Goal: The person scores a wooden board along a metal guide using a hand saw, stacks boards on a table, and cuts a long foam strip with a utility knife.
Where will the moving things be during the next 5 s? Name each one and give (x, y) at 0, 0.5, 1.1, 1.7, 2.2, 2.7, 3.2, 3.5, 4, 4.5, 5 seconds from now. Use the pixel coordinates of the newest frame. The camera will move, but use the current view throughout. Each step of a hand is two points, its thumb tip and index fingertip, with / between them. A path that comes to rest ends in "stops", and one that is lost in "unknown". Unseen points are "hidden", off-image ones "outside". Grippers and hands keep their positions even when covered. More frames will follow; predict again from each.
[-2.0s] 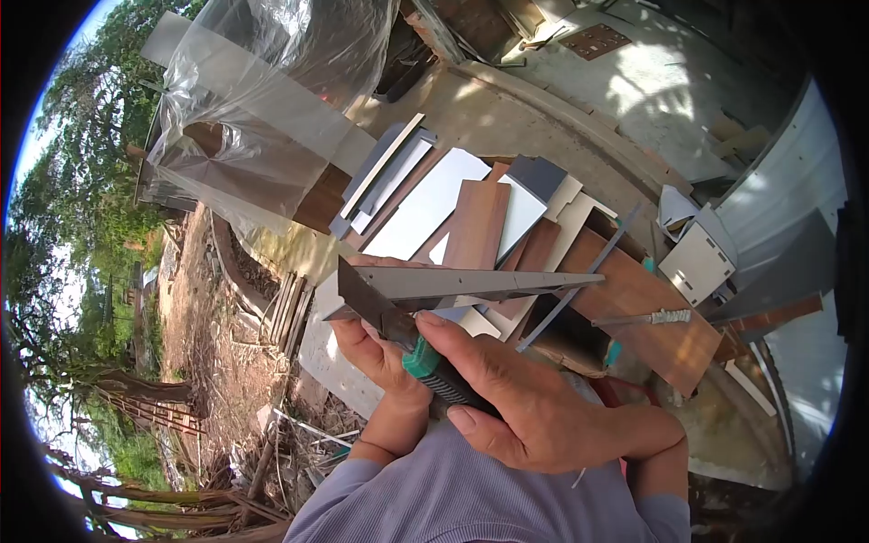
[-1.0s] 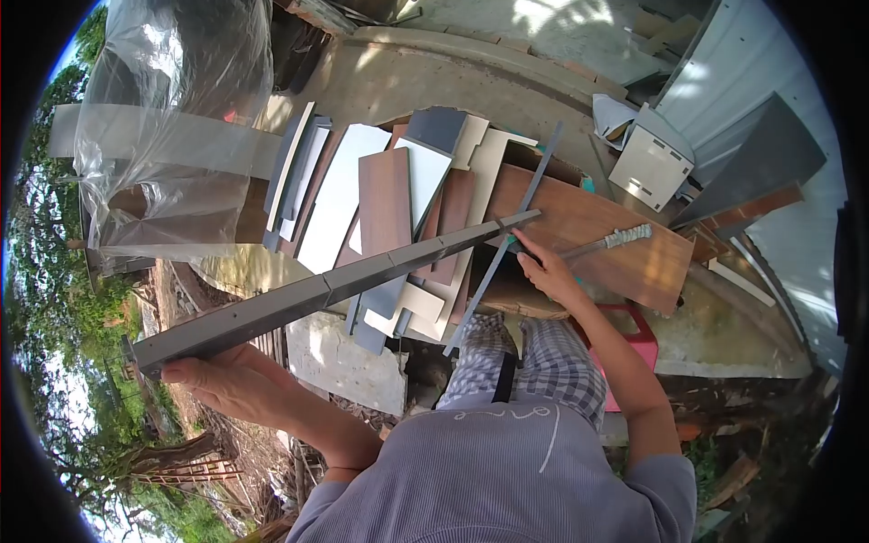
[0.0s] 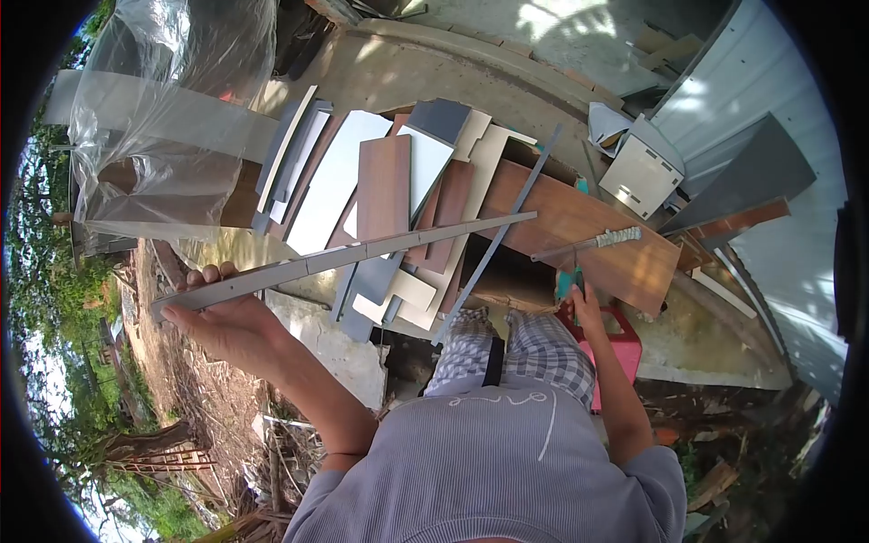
utility knife with green and black handle: (577, 276) (374, 294) (353, 365) (531, 239) (576, 235) (614, 233) (643, 254) (631, 260) (581, 272) (569, 281) (570, 294)
wide dark gray foam strip: (360, 252) (252, 341) (302, 359) (392, 278) (411, 279) (452, 283) (554, 276) (567, 279) (542, 298) (551, 293) (556, 291)
narrow gray-green foam strip: (500, 236) (500, 236) (500, 236) (500, 236) (500, 236) (500, 236) (500, 236) (500, 236) (500, 236) (435, 273) (278, 325)
hand saw with wrapped handle: (592, 243) (592, 243) (592, 243) (592, 243) (592, 243) (592, 241) (623, 280) (616, 285) (623, 277) stops
left hand: (164, 321)/(179, 272) (186, 380)/(177, 321) (215, 419)/(209, 362) (186, 384)/(184, 337) (195, 391)/(190, 352) (285, 365)/(290, 351) (431, 345)/(446, 340) (462, 345)/(477, 343) (430, 326)/(445, 332) (407, 354)/(418, 347) (261, 355)/(269, 345)
right hand: (571, 286)/(574, 278) (418, 331)/(389, 273) (419, 403)/(359, 360) (549, 263)/(539, 234) (570, 253)/(578, 245) (597, 231)/(612, 245) (630, 264)/(647, 266) (616, 270)/(629, 267) (570, 283)/(578, 281) (560, 294)/(568, 292) (562, 308)/(569, 304)

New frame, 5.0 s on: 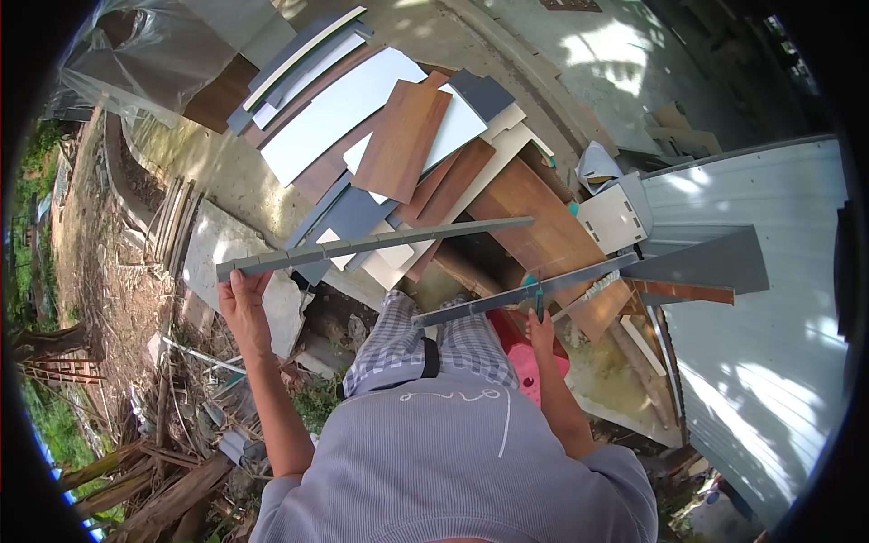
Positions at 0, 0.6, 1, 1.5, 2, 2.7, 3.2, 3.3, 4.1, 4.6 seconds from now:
utility knife with green and black handle: (539, 299) (405, 249) (368, 265) (475, 239) (523, 234) (521, 272) (351, 250) (284, 275) (502, 227) (519, 230)
narrow gray-green foam strip: (387, 240) (385, 197) (405, 196) (405, 200) (451, 200) (396, 171) (391, 186) (385, 192) (418, 199) (441, 192)
left hand: (231, 273)/(241, 262) (267, 210)/(266, 175) (294, 229)/(290, 195) (287, 213)/(294, 168) (275, 182)/(286, 136) (272, 138)/(252, 86) (232, 226)/(222, 190) (224, 238)/(213, 200) (225, 193)/(230, 160) (210, 171)/(221, 146)
right hand: (530, 309)/(533, 308) (419, 312)/(434, 244) (376, 341)/(389, 269) (474, 278)/(489, 244) (520, 249)/(525, 236) (518, 285)/(525, 270) (369, 316)/(392, 257) (309, 340)/(310, 287) (493, 251)/(513, 228) (518, 252)/(530, 230)

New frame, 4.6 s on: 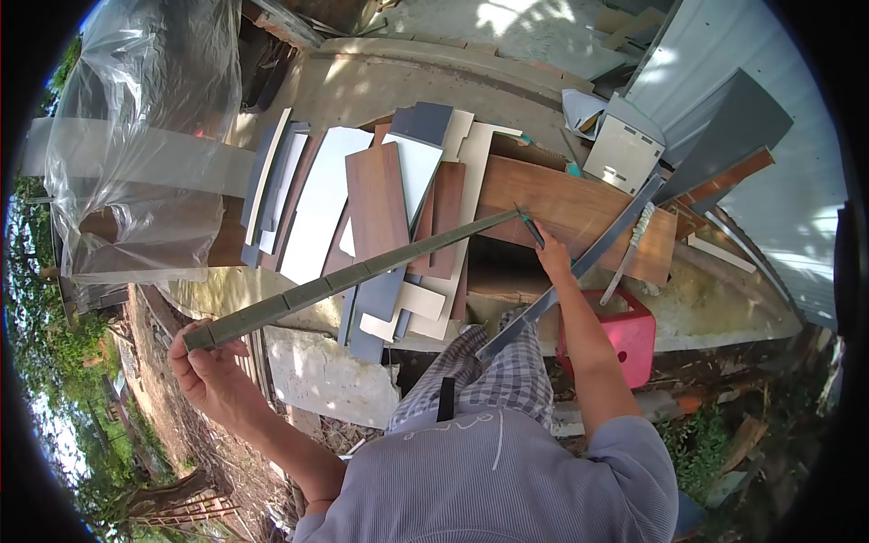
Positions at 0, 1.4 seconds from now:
utility knife with green and black handle: (528, 224) (556, 275)
narrow gray-green foam strip: (367, 269) (539, 267)
left hand: (186, 353)/(191, 329) (465, 349)/(459, 343)
right hand: (538, 246)/(537, 218) (539, 285)/(547, 281)

